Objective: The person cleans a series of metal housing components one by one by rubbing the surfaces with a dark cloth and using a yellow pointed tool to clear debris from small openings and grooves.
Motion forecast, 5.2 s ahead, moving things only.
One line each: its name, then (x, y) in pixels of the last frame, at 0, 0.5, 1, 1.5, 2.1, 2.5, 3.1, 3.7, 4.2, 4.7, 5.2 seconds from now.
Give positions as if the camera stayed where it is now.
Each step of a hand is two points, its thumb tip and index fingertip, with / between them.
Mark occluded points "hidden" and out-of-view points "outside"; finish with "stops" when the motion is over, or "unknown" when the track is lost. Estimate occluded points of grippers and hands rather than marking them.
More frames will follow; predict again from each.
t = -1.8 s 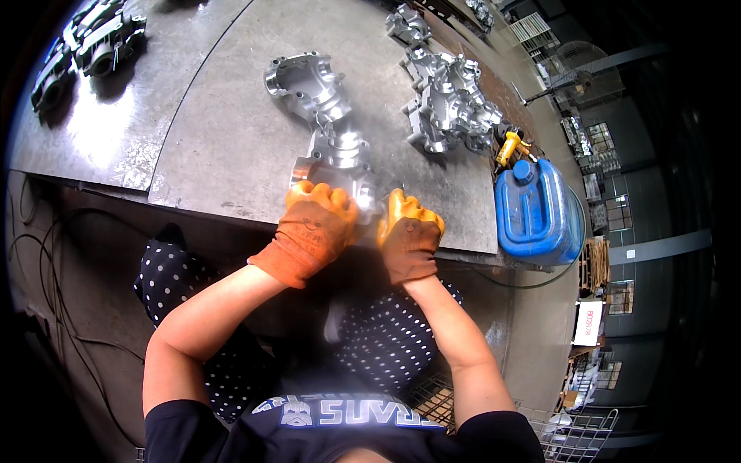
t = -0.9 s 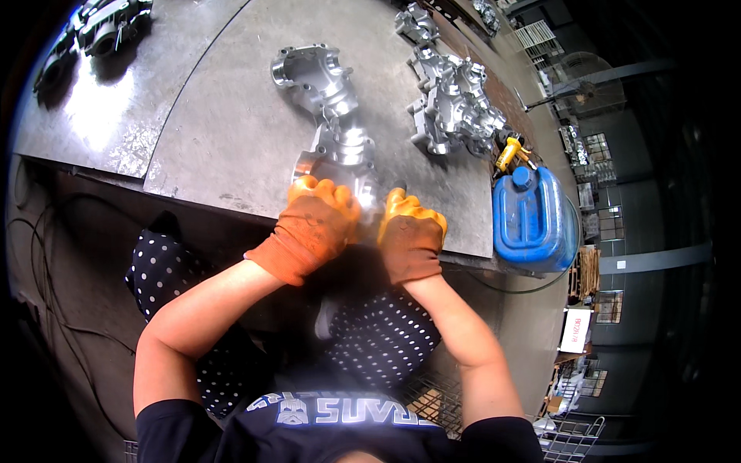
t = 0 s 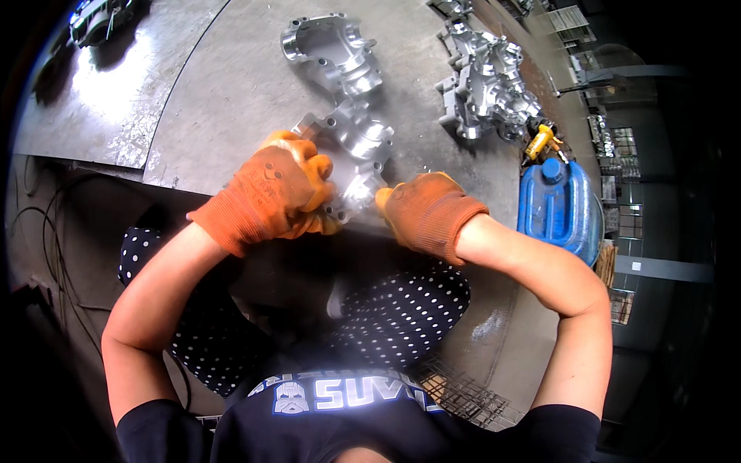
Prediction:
silver metal housing half: (346, 160) (357, 161) (345, 142) (407, 159) (403, 150) (390, 98) (380, 87) (374, 84) stops
silver metal housing half: (331, 54) (331, 54) (331, 54) (331, 54) (331, 54) (249, 128) (308, 178) (315, 185) stops
dark pointed hand tool: (388, 197) (375, 217) (399, 205) (443, 179) (440, 209) (425, 135) (421, 115) (416, 108) (416, 108) (410, 114) (401, 129)
left hand: (315, 216)/(322, 197) (302, 212)/(309, 197) (361, 193)/(364, 149) (382, 197)/(379, 165) (405, 188)/(387, 161) (363, 147)/(382, 84) (379, 131)/(371, 106) (382, 140)/(374, 107) (384, 140)/(375, 110) (368, 143)/(363, 113) (337, 139)/(355, 107)
right hand: (415, 228)/(407, 219) (393, 232)/(376, 210) (392, 196)/(383, 194) (449, 187)/(452, 181) (433, 216)/(436, 200) (421, 131)/(426, 126) (424, 124)/(429, 118) (421, 114)/(428, 109) (422, 113)/(429, 106) (423, 139)/(419, 128) (415, 140)/(411, 134)

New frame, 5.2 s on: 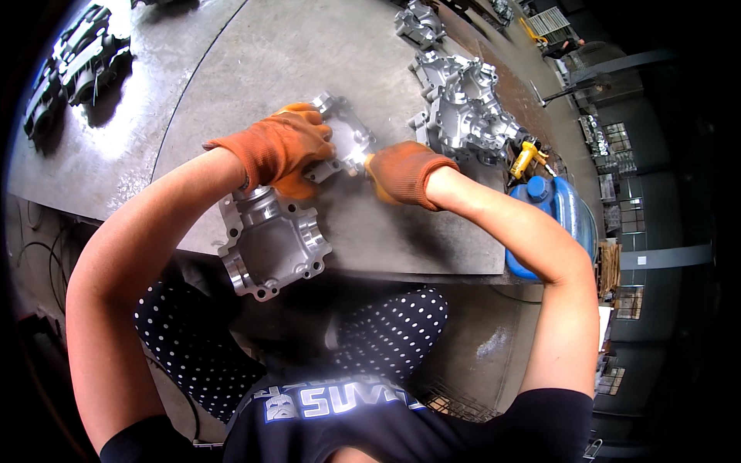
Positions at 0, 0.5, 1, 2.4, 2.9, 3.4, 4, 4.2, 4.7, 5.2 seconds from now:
silver metal housing half: (338, 139) (339, 137) (308, 121) (342, 146) (342, 146) (342, 146) (342, 146) (342, 146) (344, 105) (271, 111)
silver metal housing half: (272, 241) (272, 241) (267, 237) (272, 214) (265, 214) (262, 204) (270, 197) (278, 193) (267, 184) (303, 237)
dark pointed hand tool: (375, 171) (373, 177) (312, 247) (357, 203) (356, 203) (344, 219) (321, 242) (305, 273) (365, 142) (388, 206)
left hand: (311, 190)/(328, 156) (309, 185)/(328, 149) (272, 112)/(285, 98) (323, 244)/(299, 226) (323, 246)/(301, 230) (298, 249)/(280, 225) (258, 239)/(258, 211) (262, 235)/(259, 206) (233, 216)/(240, 191) (328, 259)/(313, 234)
right hand: (389, 181)/(387, 174) (369, 195)/(357, 182) (319, 264)/(311, 232) (362, 214)/(366, 207) (365, 214)/(371, 198) (361, 238)/(357, 228) (331, 256)/(325, 241) (319, 286)/(294, 274) (354, 149)/(362, 129) (388, 214)/(386, 198)

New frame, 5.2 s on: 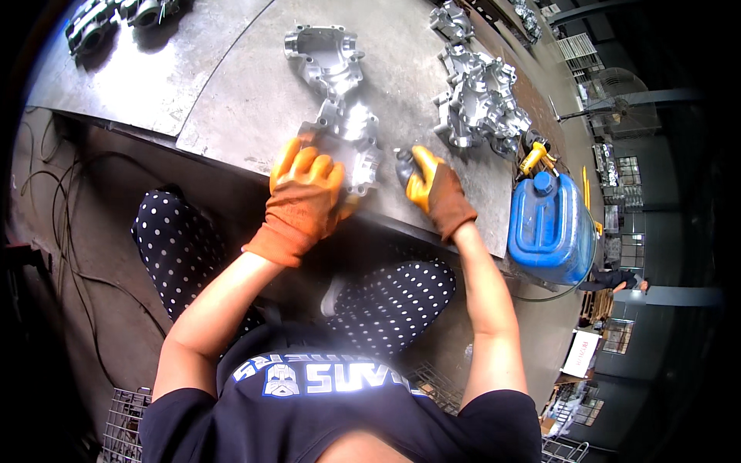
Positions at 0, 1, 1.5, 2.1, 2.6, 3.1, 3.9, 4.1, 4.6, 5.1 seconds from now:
silver metal housing half: (324, 59) (324, 59) (324, 59) (324, 59) (342, 62) (315, 35) stops
silver metal housing half: (343, 148) (349, 148) (341, 152) (320, 141) (294, 107) (326, 101) (312, 124) (313, 124) (313, 126) (309, 147)
dark pointed hand tool: (408, 166) (396, 174) (377, 188) (356, 143) (393, 151) (426, 159) (371, 133) (370, 133) (361, 144) (345, 183)
left hand: (349, 198)/(340, 171) (359, 201)/(342, 190) (314, 199)/(318, 181) (282, 174)/(300, 150) (329, 152)/(351, 141) (339, 135)/(332, 106) (316, 176)/(319, 149) (319, 175)/(318, 154) (313, 174)/(311, 160) (272, 187)/(282, 174)
right hand: (407, 173)/(407, 159) (402, 186)/(407, 179) (393, 201)/(396, 196) (363, 162)/(343, 152) (369, 59)/(363, 48) (410, 156)/(404, 143) (372, 144)/(378, 140) (374, 144)/(378, 140) (383, 168)/(375, 155) (365, 192)/(361, 186)

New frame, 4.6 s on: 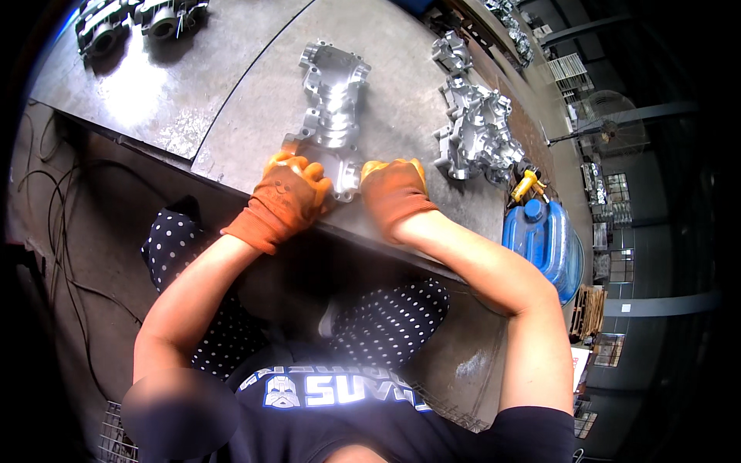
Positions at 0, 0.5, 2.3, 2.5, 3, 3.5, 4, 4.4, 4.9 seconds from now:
silver metal housing half: (324, 157) (321, 177) (379, 177) (375, 169) (380, 156) (379, 153) (380, 151) (377, 154) (359, 177)
dark pointed hand tool: (368, 176) (353, 213) (419, 204) (423, 223) (418, 185) (418, 170) (416, 170) (408, 182) (386, 213)
left hand: (323, 204)/(322, 191) (284, 216)/(295, 203) (376, 218)/(372, 202) (389, 211)/(392, 180) (380, 205)/(385, 158) (389, 205)/(385, 171) (392, 203)/(381, 177) (374, 209)/(373, 181) (331, 231)/(350, 198)
right hand: (388, 199)/(380, 186) (372, 223)/(367, 216) (431, 213)/(431, 210) (415, 221)/(418, 216) (413, 188)/(423, 179) (418, 177)/(421, 175) (418, 181)/(426, 174) (419, 200)/(416, 197) (399, 226)/(399, 220)

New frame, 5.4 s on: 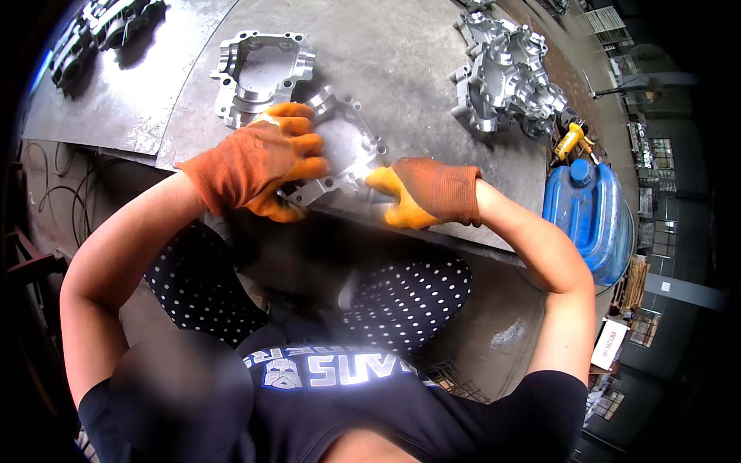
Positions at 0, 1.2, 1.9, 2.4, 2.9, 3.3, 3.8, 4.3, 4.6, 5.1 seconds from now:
silver metal housing half: (262, 76) (366, 63) (355, 70) (355, 71) (349, 67) (353, 61) (346, 74) (335, 91) (325, 54) (295, 75)
silver metal housing half: (333, 147) (351, 175) (351, 175) (351, 175) (351, 175) (351, 175) (351, 175) (351, 175) (273, 142) (327, 163)
dark pointed hand tool: (382, 196) (429, 114) (424, 90) (428, 91) (420, 101) (406, 109) (380, 138) (364, 157) (347, 143) (404, 202)
left hand: (298, 212)/(323, 169) (357, 137)/(366, 81) (371, 148)/(368, 91) (369, 146)/(367, 100) (366, 145)/(366, 102) (343, 138)/(363, 96) (296, 139)/(339, 105) (274, 150)/(331, 112) (300, 111)/(327, 61) (314, 241)/(336, 190)
right hand: (383, 208)/(368, 185) (417, 116)/(432, 106) (430, 104)/(431, 91) (433, 103)/(437, 92) (431, 111)/(433, 108) (422, 130)/(418, 123) (398, 148)/(395, 144) (373, 172)/(358, 154) (329, 154)/(330, 130) (390, 182)/(390, 172)

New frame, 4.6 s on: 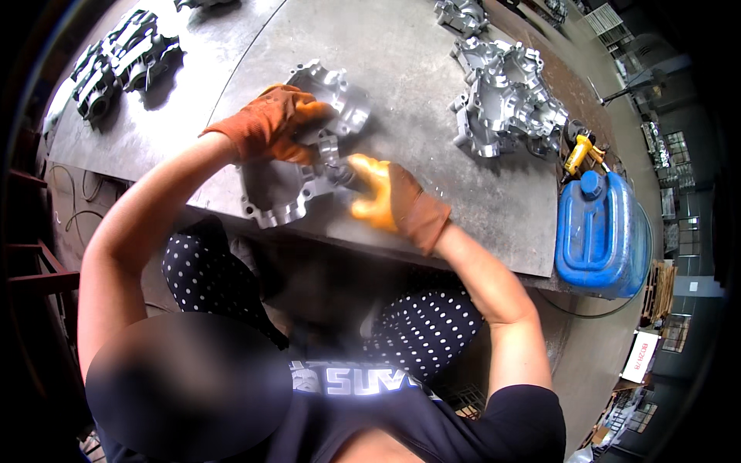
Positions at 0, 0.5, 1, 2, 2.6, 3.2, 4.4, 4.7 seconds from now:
silver metal housing half: (328, 100) (303, 121) (305, 100) hidden hidden hidden hidden hidden
silver metal housing half: (286, 183) (336, 200) (320, 111) hidden hidden hidden hidden hidden
dark pointed hand tool: (353, 182) (411, 234) (390, 179) (441, 165) (475, 250) (524, 246) (527, 237) (530, 237)
silver metal housing half: (479, 125) (479, 125) (479, 125) (479, 125) (479, 125) (479, 125) (410, 68) (381, 43)
silver metal housing half: hidden hidden hidden hidden hidden (520, 113) (483, 99) (443, 78)
left hand: (311, 154)/(331, 105) (329, 272)/(346, 225) (288, 96)/(277, 76) (212, 136)/(257, 140) (341, 316)/(333, 311) (387, 303)/(375, 294) (361, 101)/(392, 67) (339, 60)/(371, 35)
right hand: (336, 192)/(338, 170) (396, 216)/(396, 206) (395, 137)/(380, 137) (423, 157)/(432, 144) (492, 236)/(463, 228) (543, 229)/(522, 218) (548, 223)/(533, 211) (548, 225)/(533, 213)

